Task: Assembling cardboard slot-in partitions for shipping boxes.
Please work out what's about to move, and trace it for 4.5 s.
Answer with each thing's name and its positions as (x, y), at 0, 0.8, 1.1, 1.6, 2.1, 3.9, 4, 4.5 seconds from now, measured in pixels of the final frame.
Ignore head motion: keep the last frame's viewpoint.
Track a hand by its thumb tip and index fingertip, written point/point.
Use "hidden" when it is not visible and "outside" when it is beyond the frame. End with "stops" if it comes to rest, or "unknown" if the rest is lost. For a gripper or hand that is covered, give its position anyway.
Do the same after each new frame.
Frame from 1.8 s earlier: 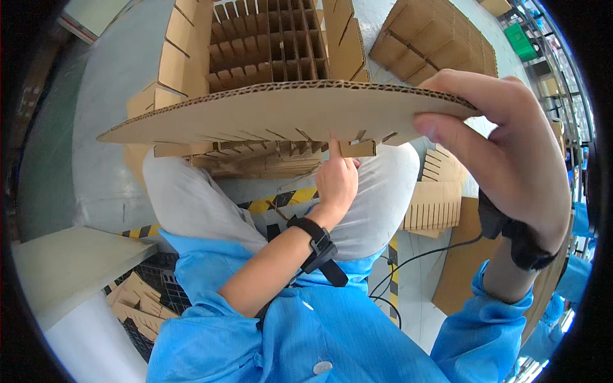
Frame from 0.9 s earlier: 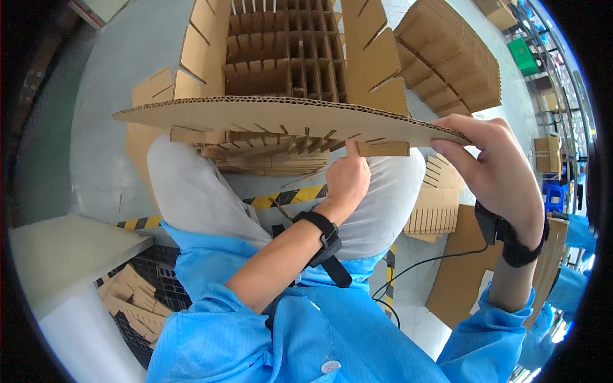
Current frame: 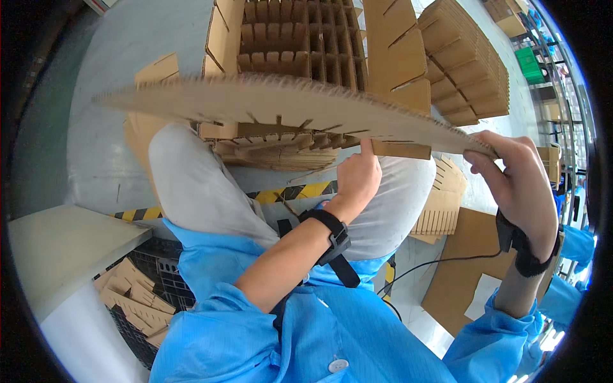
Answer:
slotted cardboard outer frame: (297, 107) (298, 105) (293, 97) (294, 95) (293, 104) (254, 81) (254, 84) (257, 90)
left hand: (371, 157)/(364, 141) (367, 151)/(357, 134) (369, 150)/(369, 147) (376, 139)/(396, 158) (385, 143)/(395, 163) (101, 54)/(106, 39) (102, 62)/(108, 45) (247, 129)/(231, 123)
right hand: (469, 157)/(468, 150) (456, 152)/(460, 144) (453, 136)/(457, 124) (451, 136)/(453, 118) (446, 147)/(453, 136) (374, 90)/(371, 60) (381, 100)/(378, 73) (358, 102)/(355, 83)

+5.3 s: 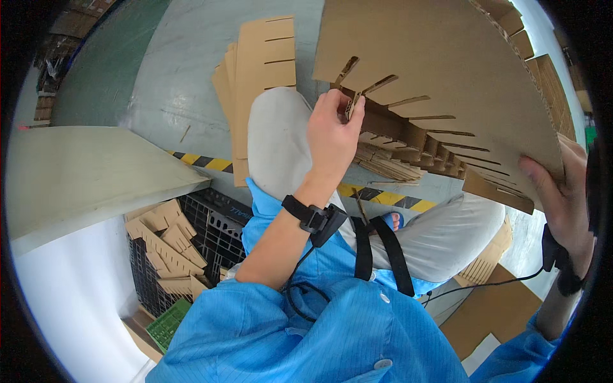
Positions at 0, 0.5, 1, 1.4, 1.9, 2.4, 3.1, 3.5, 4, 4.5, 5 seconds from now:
slotted cardboard outer frame: (431, 81) (429, 90) (411, 118) (416, 123) (436, 148) (429, 137) (426, 152) (419, 148) (421, 151) (419, 144) (391, 136)
left hand: (360, 101)/(345, 104) (354, 102)/(341, 106) (356, 122)/(342, 97) (343, 119)/(334, 91) (335, 118)/(336, 103) (301, 133)/(312, 86) (399, 117)/(394, 108) (392, 89)/(398, 81) (358, 85)/(347, 57) (371, 84)/(363, 67) (392, 181)/(406, 149)
right hand: (532, 172)/(539, 136) (528, 168)/(530, 147) (487, 167)/(492, 153) (486, 165)/(488, 151) (526, 220)/(532, 189) (519, 196)/(519, 182) (467, 144)/(468, 139) (479, 137)/(478, 134) (490, 159)/(486, 159) (470, 171)/(471, 151) (451, 161)/(454, 160)

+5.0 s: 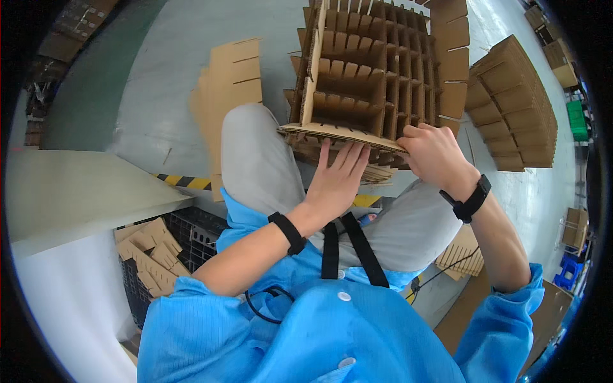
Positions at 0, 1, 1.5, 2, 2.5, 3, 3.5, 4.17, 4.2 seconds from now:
slotted cardboard outer frame: (350, 136) (364, 143) (387, 162) (397, 159) (367, 79) (374, 66) (382, 44) (371, 70) (371, 67)
left hand: (358, 180)/(366, 147) (383, 178)/(394, 158) (395, 193)/(406, 178) (401, 192)/(413, 176) (314, 116)/(308, 105) (334, 99)/(325, 93) (330, 102)/(322, 96) (316, 92)/(316, 75) (315, 99)/(314, 81)
right hand: (411, 151)/(415, 150) (414, 157)/(424, 154) (437, 176)/(437, 168) (443, 173)/(449, 163) (353, 113)/(372, 125) (354, 107)/(371, 121) (388, 119)/(387, 118) (374, 102)/(387, 108) (401, 99)/(408, 104)

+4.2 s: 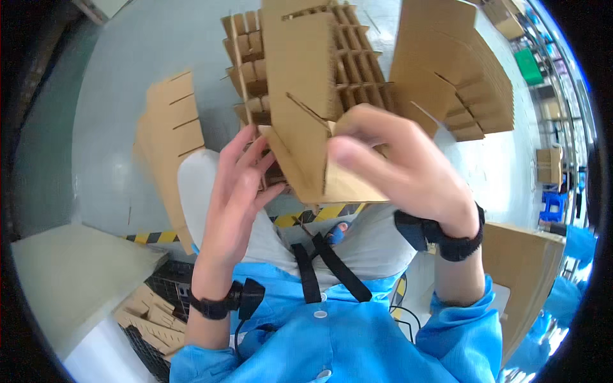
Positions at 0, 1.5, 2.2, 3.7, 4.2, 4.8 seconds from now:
slotted cardboard outer frame: (311, 105) (385, 212) (330, 208) (161, 203) (162, 203) (160, 193)
cardboard partition grid: (306, 67) (319, 90) (429, 113) (317, 95) stops
left hand: (255, 166)/(251, 131) (391, 107)/(388, 84) (355, 181)/(347, 134) (129, 292)/(126, 274) (132, 292)/(129, 278) (119, 285)/(116, 270)
right hand: (352, 141)/(360, 137) (445, 196)/(439, 191) (457, 207)/(453, 216) (359, 114)/(361, 93) (369, 132)/(365, 118) (365, 132)/(358, 124)

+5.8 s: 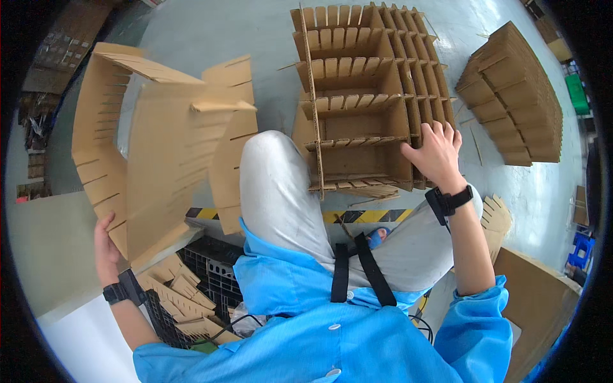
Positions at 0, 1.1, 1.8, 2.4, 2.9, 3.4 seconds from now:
slotted cardboard outer frame: (158, 153) (195, 136) (197, 143) (174, 170) (178, 171) (178, 161)
cardboard partition grid: (372, 101) (380, 113) (462, 93) (369, 99) (376, 103) (376, 103)
short slotted cardboard sheet: (493, 239) hidden hidden hidden (478, 250) (462, 246)
left hand: (111, 212)/(119, 206) (159, 188)/(153, 179) (168, 204)/(159, 193) (159, 235)/(152, 226) (170, 222)/(169, 216) (146, 183)/(138, 162)
right hand: (406, 143)/(426, 127) (427, 130)/(435, 103) (533, 98)/(536, 73) (417, 94)/(412, 67) (452, 270)/(460, 266) (436, 257)/(437, 258)

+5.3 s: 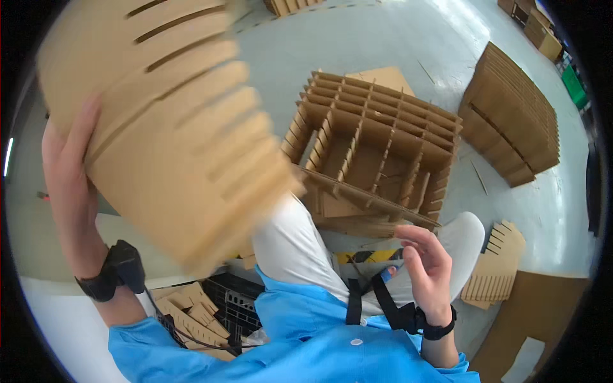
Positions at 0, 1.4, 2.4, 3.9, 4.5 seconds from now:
slotted cardboard outer frame: (163, 124) (355, 156) (495, 243) (497, 233) (497, 233)
long slotted cardboard sheet: (244, 160) (244, 160) (244, 160) (242, 182) (237, 176)
left hand: (88, 107)/(95, 93) (439, 238)/(432, 214) (234, 239)/(240, 225) (254, 240)/(255, 242) (236, 220)/(237, 222)
right hand: (408, 251)/(405, 230) (471, 122)/(468, 122) unknown

